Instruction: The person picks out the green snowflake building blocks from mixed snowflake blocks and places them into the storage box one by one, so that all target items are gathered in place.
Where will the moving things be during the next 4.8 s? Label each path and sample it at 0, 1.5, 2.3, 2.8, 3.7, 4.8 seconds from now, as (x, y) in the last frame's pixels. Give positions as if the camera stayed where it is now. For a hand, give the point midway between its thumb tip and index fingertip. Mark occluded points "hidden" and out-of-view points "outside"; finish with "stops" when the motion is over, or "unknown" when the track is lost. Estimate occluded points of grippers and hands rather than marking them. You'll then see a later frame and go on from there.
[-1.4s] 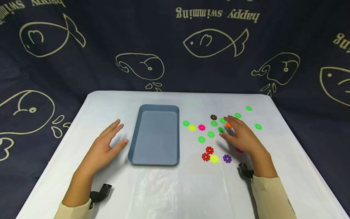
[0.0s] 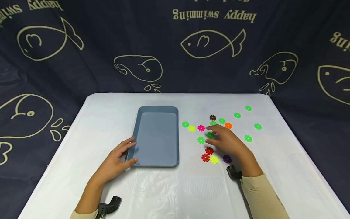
right hand: (207, 136) (201, 142) stops

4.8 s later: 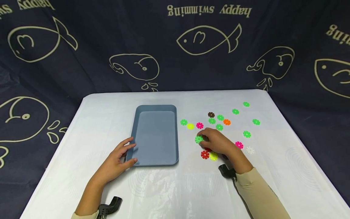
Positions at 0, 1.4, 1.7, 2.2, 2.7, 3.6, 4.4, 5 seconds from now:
green snowflake block: (199, 139) (172, 116) (162, 115) (153, 112) (146, 112) (144, 114) stops
right hand: (199, 141) (172, 118) (163, 116) (153, 113) (146, 113) (144, 115) stops

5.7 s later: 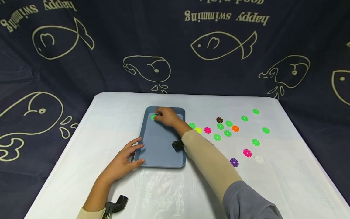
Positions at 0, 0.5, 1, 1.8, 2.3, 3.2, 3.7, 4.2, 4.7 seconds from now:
right hand: (154, 116) (157, 106) (176, 105) (191, 121) (191, 126) (192, 127) (193, 124) (193, 122) (189, 121)

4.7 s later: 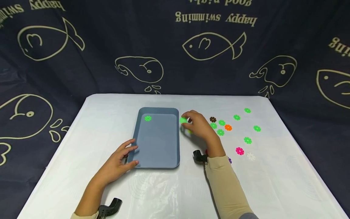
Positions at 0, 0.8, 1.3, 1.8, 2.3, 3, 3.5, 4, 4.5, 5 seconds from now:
green snowflake block: (183, 120) (176, 122) (170, 122) (160, 119) (154, 118) (148, 121) (146, 125) stops
right hand: (182, 121) (175, 124) (168, 124) (159, 121) (153, 119) (146, 122) (144, 126) stops

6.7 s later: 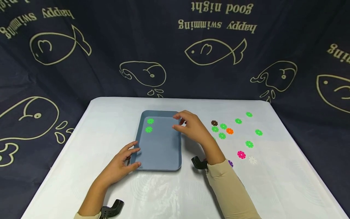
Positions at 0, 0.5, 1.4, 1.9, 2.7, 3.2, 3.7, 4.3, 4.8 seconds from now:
right hand: (173, 123) (197, 132) (212, 139) (212, 141) (213, 142) (213, 142) (213, 141) (211, 139) (207, 139)

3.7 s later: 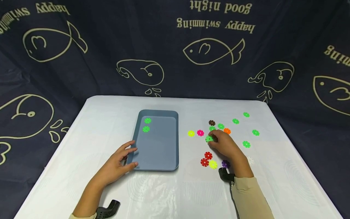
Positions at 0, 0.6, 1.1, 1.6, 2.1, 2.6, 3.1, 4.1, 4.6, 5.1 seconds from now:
green snowflake block: (209, 139) (208, 137) (205, 137) (201, 138) (197, 138) (192, 138) (186, 134) (162, 126) (151, 125) (146, 128)
right hand: (210, 141) (208, 139) (205, 139) (201, 139) (197, 140) (191, 140) (186, 136) (163, 128) (151, 126) (144, 130)

